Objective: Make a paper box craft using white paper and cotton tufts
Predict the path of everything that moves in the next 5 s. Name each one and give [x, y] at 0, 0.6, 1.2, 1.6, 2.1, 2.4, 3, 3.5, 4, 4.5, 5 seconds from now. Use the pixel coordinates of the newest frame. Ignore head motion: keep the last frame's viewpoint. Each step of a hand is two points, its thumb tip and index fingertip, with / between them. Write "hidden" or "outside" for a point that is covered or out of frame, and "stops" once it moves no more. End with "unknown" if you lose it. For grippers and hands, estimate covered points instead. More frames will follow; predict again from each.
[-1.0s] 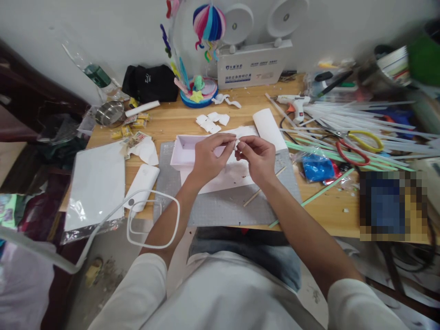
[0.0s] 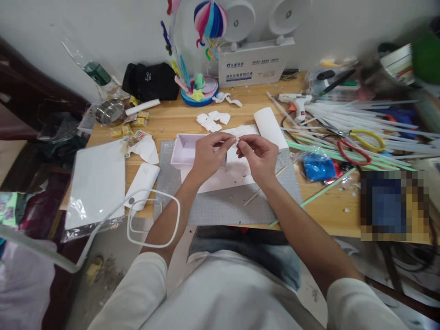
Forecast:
left hand: [236, 139]/[237, 141] [238, 141]/[240, 143] [234, 140]/[235, 142] [227, 133]/[224, 139] [204, 145]/[205, 149] [208, 130]/[208, 138] [237, 140]/[240, 138] [237, 141]/[240, 141] [235, 142]/[239, 143] [239, 143]/[241, 141] [234, 140]/[236, 140]
right hand: [238, 143]/[238, 142] [237, 141]/[237, 142] [241, 140]/[240, 143] [249, 134]/[250, 140] [247, 136]/[249, 141] [242, 139]/[244, 142] [239, 141]/[237, 141] [237, 141]/[236, 143] [236, 141]/[236, 143] [238, 140]/[238, 143] [239, 140]/[240, 143]

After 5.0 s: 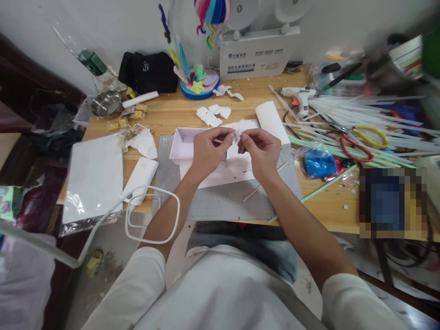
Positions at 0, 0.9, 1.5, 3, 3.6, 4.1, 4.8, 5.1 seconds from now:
left hand: [234, 134]/[237, 134] [205, 140]/[208, 140] [204, 134]/[203, 137] [235, 137]/[238, 138] [234, 141]/[238, 133] [236, 141]/[239, 135] [237, 137]/[239, 136] [236, 140]/[239, 134]
right hand: [240, 134]/[240, 138] [250, 130]/[253, 136] [245, 132]/[247, 139] [238, 137]/[236, 137] stops

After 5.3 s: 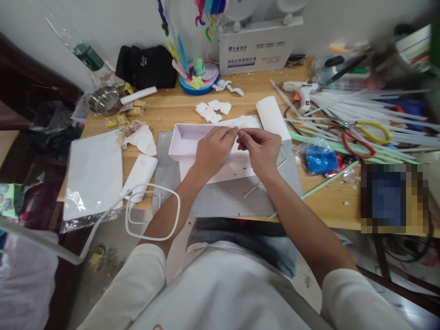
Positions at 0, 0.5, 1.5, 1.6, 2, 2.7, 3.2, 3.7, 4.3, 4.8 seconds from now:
left hand: [235, 137]/[238, 129] [237, 135]/[238, 133] stops

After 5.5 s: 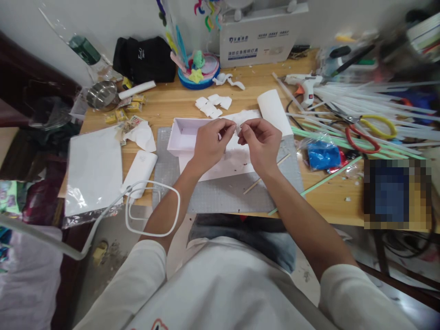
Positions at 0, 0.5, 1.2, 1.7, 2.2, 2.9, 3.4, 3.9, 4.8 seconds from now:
small white tissue piece: [238, 130] [239, 126] [239, 126] [238, 128] [237, 128] [235, 130] [236, 129] [234, 128] [229, 125]
left hand: [235, 127]/[235, 131] [233, 125]/[234, 129] [237, 120]/[237, 128] [240, 126]/[237, 126] [234, 116]/[236, 128] [239, 123]/[238, 132] [236, 124]/[238, 130] [235, 120]/[236, 127] [217, 106]/[219, 114]
right hand: [241, 123]/[241, 129] [251, 119]/[251, 127] [242, 122]/[247, 127] [238, 125]/[239, 128] [242, 125]/[237, 123] [244, 128]/[234, 126] [242, 130]/[240, 123] [243, 130]/[241, 130] [239, 133]/[235, 135]

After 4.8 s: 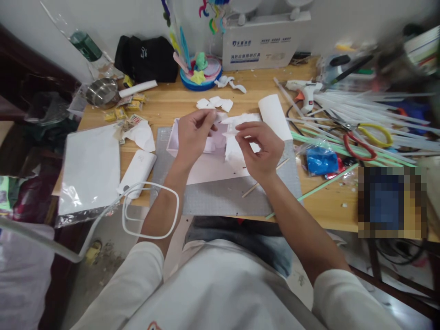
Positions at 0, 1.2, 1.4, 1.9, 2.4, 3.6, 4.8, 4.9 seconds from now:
small white tissue piece: [230, 128] [239, 131] [239, 129] hidden hidden hidden hidden hidden
small white tissue piece: hidden hidden hidden hidden [207, 104] [247, 131] [242, 130] [244, 129]
left hand: [219, 109]/[221, 117] [209, 132]/[207, 134] [203, 110]/[201, 116] [205, 109]/[208, 99] [204, 108]/[209, 102] [247, 139]/[255, 128] [247, 126]/[243, 133] [244, 123]/[240, 132]
right hand: [240, 136]/[236, 138] [248, 128]/[246, 127] [250, 127]/[246, 126] [306, 115]/[293, 115] [289, 128]/[285, 125] [244, 128]/[247, 136] [246, 130]/[248, 133] [249, 128]/[249, 133]

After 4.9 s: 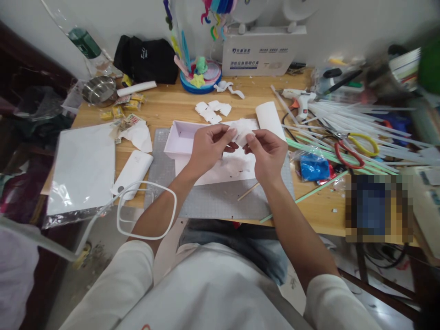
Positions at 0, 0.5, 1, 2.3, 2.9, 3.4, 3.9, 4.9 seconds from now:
small white tissue piece: [241, 134] [239, 134] [234, 129] [236, 132] [237, 133] [240, 136] [239, 137] [192, 101]
left hand: [241, 129]/[237, 137] [232, 130]/[238, 128] [239, 128]/[231, 132] [235, 137]/[230, 141] [237, 137]/[230, 142] [240, 136]/[243, 137] [239, 135]/[241, 138] [194, 101]/[197, 104]
right hand: [246, 134]/[246, 138] [243, 130]/[244, 137] [238, 129]/[238, 134] [240, 135]/[242, 137] [239, 135]/[241, 139] [241, 134]/[240, 138] [240, 134]/[241, 138] [233, 133]/[234, 137]

